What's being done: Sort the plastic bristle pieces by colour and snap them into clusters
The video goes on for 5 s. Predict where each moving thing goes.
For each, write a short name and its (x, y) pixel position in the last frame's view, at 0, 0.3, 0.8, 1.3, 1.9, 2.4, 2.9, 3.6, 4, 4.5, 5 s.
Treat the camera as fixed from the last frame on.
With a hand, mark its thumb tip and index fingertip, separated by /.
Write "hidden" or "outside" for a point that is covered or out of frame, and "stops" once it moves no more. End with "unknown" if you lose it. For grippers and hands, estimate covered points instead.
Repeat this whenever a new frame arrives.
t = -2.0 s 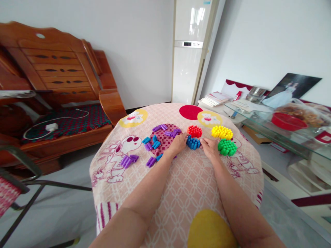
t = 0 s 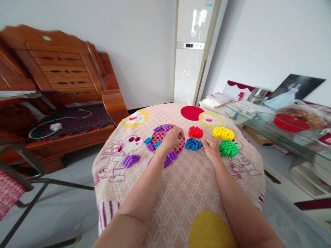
blue bristle piece: (148, 141) (149, 138) (179, 135) (189, 148) (189, 149) (189, 149) hidden hidden hidden hidden hidden
blue bristle piece: (158, 145) (158, 145) (158, 145) (158, 145) (162, 142) (166, 139) (200, 144) hidden hidden hidden hidden
blue bristle piece: (162, 158) (162, 158) (162, 158) (162, 158) (162, 158) (162, 158) (162, 158) (162, 158) (162, 158) (162, 158) (181, 138)
left hand: (178, 139)/(183, 138) (149, 141)/(150, 138) (176, 137)/(180, 133) (186, 147)/(192, 147) (176, 139)/(180, 138) (164, 142)/(166, 140) (198, 146)/(197, 147) (199, 149)/(202, 150) (169, 142)/(171, 141) (164, 157)/(166, 153) (180, 134)/(182, 134)

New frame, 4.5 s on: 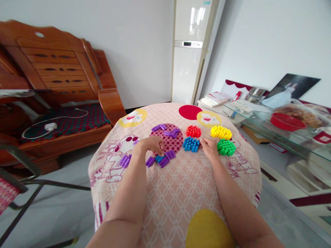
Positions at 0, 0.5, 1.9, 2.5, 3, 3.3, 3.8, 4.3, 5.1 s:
blue bristle piece: (159, 158) (179, 137) hidden hidden hidden hidden hidden hidden hidden
bunch of purple bristle pieces: (125, 161) (125, 161) (125, 161) (153, 159) (156, 154) stops
bunch of purple bristle pieces: (165, 130) (165, 130) (165, 130) (165, 130) (165, 130) (165, 130) (172, 136) (169, 141) (160, 140)
left hand: (162, 156)/(164, 152) (178, 133)/(180, 133) (125, 139)/(124, 135) (157, 138)/(157, 133) (150, 132)/(149, 126) (165, 125)/(162, 121) (175, 140)/(178, 138) (171, 144)/(168, 143) (193, 158)/(200, 156)
right hand: (200, 139)/(199, 145) (200, 139)/(199, 144) (203, 139)/(200, 143) (202, 139)/(200, 144) (202, 139)/(200, 145) (202, 139)/(199, 144) (202, 139)/(200, 144) (201, 141)/(200, 146) (208, 146)/(205, 149)

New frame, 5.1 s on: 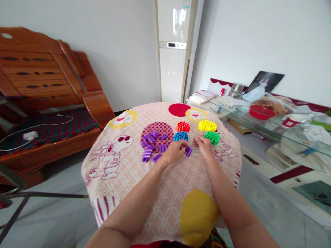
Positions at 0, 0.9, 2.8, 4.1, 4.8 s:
purple bristle piece: hidden (148, 148) (173, 154) (185, 153) (185, 153)
left hand: (183, 150)/(189, 147) (150, 153)/(147, 149) (175, 156)/(175, 153) (179, 153)/(183, 150) (148, 136)/(149, 130)

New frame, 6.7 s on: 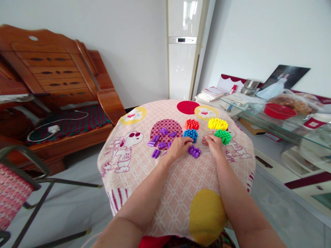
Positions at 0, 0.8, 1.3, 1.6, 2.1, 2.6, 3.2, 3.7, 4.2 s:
purple bristle piece: (165, 131) (169, 132) (193, 144) (194, 147) (194, 147) (194, 147) hidden hidden hidden
purple bristle piece: (172, 145) (172, 145) hidden hidden hidden (172, 144) (188, 136) (202, 147) (199, 149)
left hand: (190, 143)/(194, 142) (174, 134)/(175, 130) (192, 142)/(198, 141) (194, 143)/(199, 145) (183, 133)/(186, 134) (172, 147)/(174, 143) (185, 136)/(189, 136) (204, 144)/(207, 148) (198, 145)/(204, 148)

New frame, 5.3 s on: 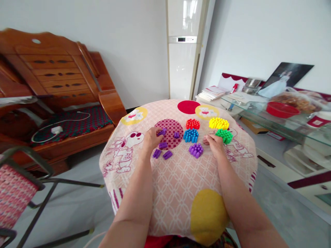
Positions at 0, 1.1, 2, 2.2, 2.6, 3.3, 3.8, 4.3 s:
purple bristle piece: (159, 134) (190, 145) (190, 147) (190, 147) hidden hidden hidden hidden
purple bristle piece: (163, 145) (163, 145) (169, 140) (176, 143) (184, 147) (188, 149) stops
left hand: (162, 136)/(163, 131) (184, 147)/(195, 143) (169, 143)/(172, 140) (177, 145)/(179, 143) (183, 150)/(186, 146) (177, 144)/(180, 139) (166, 136)/(168, 133) (171, 139)/(173, 137)

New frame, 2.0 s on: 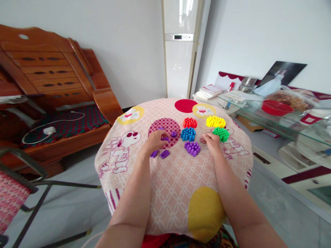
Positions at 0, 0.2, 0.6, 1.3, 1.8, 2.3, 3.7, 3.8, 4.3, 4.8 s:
purple bristle piece: (166, 139) (173, 142) (181, 146) (185, 148) (185, 148) (185, 148) hidden hidden hidden hidden
purple bristle piece: (160, 130) (160, 130) (160, 130) (160, 130) (161, 132) (165, 135) hidden hidden hidden hidden
purple bristle piece: (149, 142) (149, 142) (149, 142) (149, 142) (149, 142) (149, 142) (149, 142) (151, 143) (178, 141) (196, 148)
left hand: (166, 142)/(169, 139) (174, 144)/(176, 142) (180, 149)/(183, 145) (174, 143)/(177, 138) (163, 135)/(165, 132) (168, 139)/(170, 136) (147, 140)/(145, 140) (148, 142)/(147, 141) (178, 139)/(180, 138) (198, 150)/(201, 149)

